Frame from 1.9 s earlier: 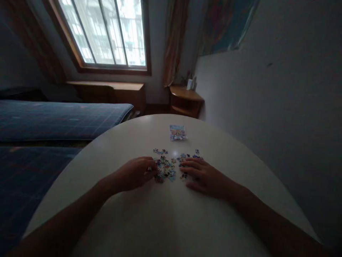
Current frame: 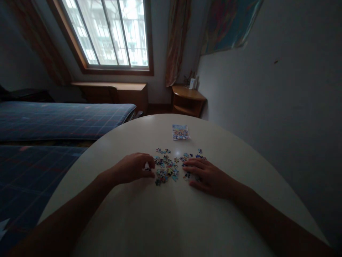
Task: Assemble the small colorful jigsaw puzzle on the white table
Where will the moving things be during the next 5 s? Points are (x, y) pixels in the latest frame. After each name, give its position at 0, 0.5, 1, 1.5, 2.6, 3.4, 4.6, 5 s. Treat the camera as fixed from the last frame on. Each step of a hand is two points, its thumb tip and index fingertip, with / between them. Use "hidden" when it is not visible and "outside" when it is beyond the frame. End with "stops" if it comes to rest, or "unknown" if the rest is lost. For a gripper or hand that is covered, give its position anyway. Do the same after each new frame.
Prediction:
pile of colorful jigsaw pieces: (171, 168) (171, 168) (171, 168) (174, 169) (175, 169) (172, 166) (171, 155) (170, 156)
left hand: (153, 174)/(152, 170) (152, 162)/(153, 163) (153, 162)/(153, 165) (173, 184)/(175, 160) (165, 165)/(159, 148) (170, 173)/(167, 151) (167, 166)/(164, 149) (166, 161)/(167, 149)
right hand: (190, 184)/(182, 169) (190, 183)/(182, 170) (191, 177)/(185, 168) (189, 213)/(174, 174) (184, 229)/(169, 181) (181, 193)/(182, 162) (170, 180)/(183, 155) (170, 166)/(175, 148)

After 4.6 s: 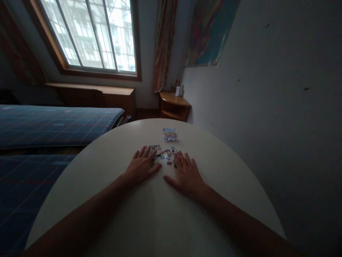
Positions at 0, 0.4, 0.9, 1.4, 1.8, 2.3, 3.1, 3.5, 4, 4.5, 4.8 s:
left hand: (160, 165)/(157, 150) (159, 161)/(159, 150) (158, 162)/(154, 149) (152, 162)/(151, 151) (157, 162)/(154, 149) (153, 159)/(155, 155) (166, 174)/(168, 168) (165, 174)/(170, 163) (166, 179)/(175, 168) (166, 181)/(176, 170) (167, 182)/(178, 175)
right hand: (164, 177)/(174, 154) (163, 165)/(166, 149) (173, 158)/(174, 149) (173, 163)/(177, 149) (182, 163)/(185, 152) (181, 165)/(179, 154) (183, 162)/(184, 155) (181, 164)/(181, 157) (178, 168)/(174, 165) (183, 162)/(177, 159) (176, 171)/(175, 168)

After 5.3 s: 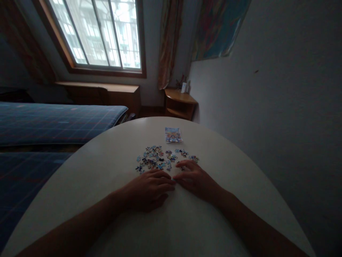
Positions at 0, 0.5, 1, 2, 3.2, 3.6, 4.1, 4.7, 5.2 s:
left hand: (166, 196)/(176, 192) (153, 162)/(158, 158) (144, 155)/(146, 150) (150, 155)/(152, 154) (162, 177)/(168, 175) (161, 177)/(168, 177) (167, 186)/(175, 184) stops
right hand: (178, 180)/(174, 180) (178, 180)/(174, 180) (179, 180)/(174, 178) (180, 174)/(175, 171) (172, 190)/(167, 183) (174, 192)/(172, 187) (183, 176)/(181, 178) (180, 179)/(179, 182) (180, 181)/(180, 184)

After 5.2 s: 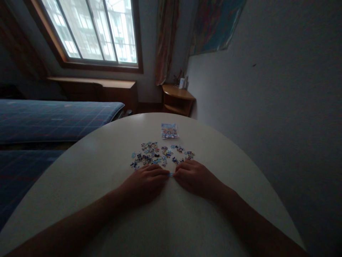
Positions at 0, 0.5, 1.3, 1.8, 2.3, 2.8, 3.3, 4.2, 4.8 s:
light blue jigsaw piece: (134, 155) (134, 155) (134, 155) (155, 161) (165, 173) (174, 175) stops
left hand: (163, 183)/(170, 180) (162, 182)/(171, 178) (133, 154)/(133, 153) (152, 163)/(154, 162) (162, 175)/(162, 169) (163, 189)/(174, 180) (163, 188)/(173, 181) (145, 159)/(147, 156) (145, 158)/(148, 155)
right hand: (176, 176)/(176, 179) (176, 177)/(173, 177) (177, 177)/(172, 174) (173, 175)/(171, 170) (171, 174)/(166, 171) (183, 170)/(179, 167) (187, 176)/(183, 173) (182, 167)/(179, 157) (182, 167)/(178, 155)

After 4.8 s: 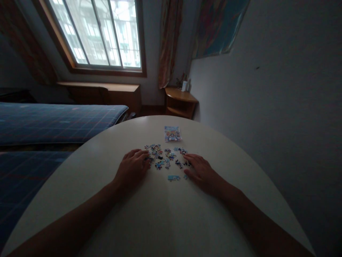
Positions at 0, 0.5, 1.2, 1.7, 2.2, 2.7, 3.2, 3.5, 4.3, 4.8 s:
light blue jigsaw piece: (171, 178) (171, 178) (171, 178) (171, 178) (171, 178) (171, 178) (171, 178) (171, 178) (171, 178) (166, 189)
light blue jigsaw piece: (177, 178) (177, 178) (177, 178) (177, 178) (177, 178) (177, 178) (177, 178) (177, 178) (177, 178) (172, 187)
left hand: (148, 160)/(151, 157) (151, 162)/(155, 156) (150, 164)/(155, 161) (146, 164)/(149, 163) (146, 162)/(147, 161) (142, 156)/(144, 156) (149, 164)/(156, 160) (153, 171)/(155, 172) (157, 181)/(157, 182) (159, 186)/(159, 186)
right hand: (185, 170)/(182, 157) (185, 170)/(182, 158) (185, 170)/(182, 157) (185, 170)/(182, 158) (185, 171)/(183, 158) (185, 170)/(182, 158) (185, 170)/(183, 158) (185, 171)/(182, 158) (182, 177)/(178, 172) (176, 195)/(169, 186)

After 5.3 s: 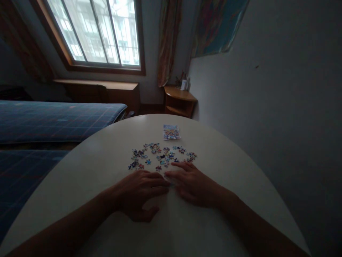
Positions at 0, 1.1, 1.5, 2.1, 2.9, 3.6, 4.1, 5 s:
left hand: (156, 209)/(171, 195) (157, 204)/(169, 190) (157, 203)/(170, 189) (158, 203)/(172, 189) (158, 202)/(172, 187) (162, 206)/(177, 187) (161, 207)/(176, 187) (165, 203)/(176, 188)
right hand: (179, 189)/(165, 176) (178, 181)/(172, 174) (179, 182)/(172, 174) (179, 180)/(179, 176) (177, 184)/(175, 181) (185, 178)/(183, 178) (183, 179)/(180, 179) (180, 187)/(181, 185)

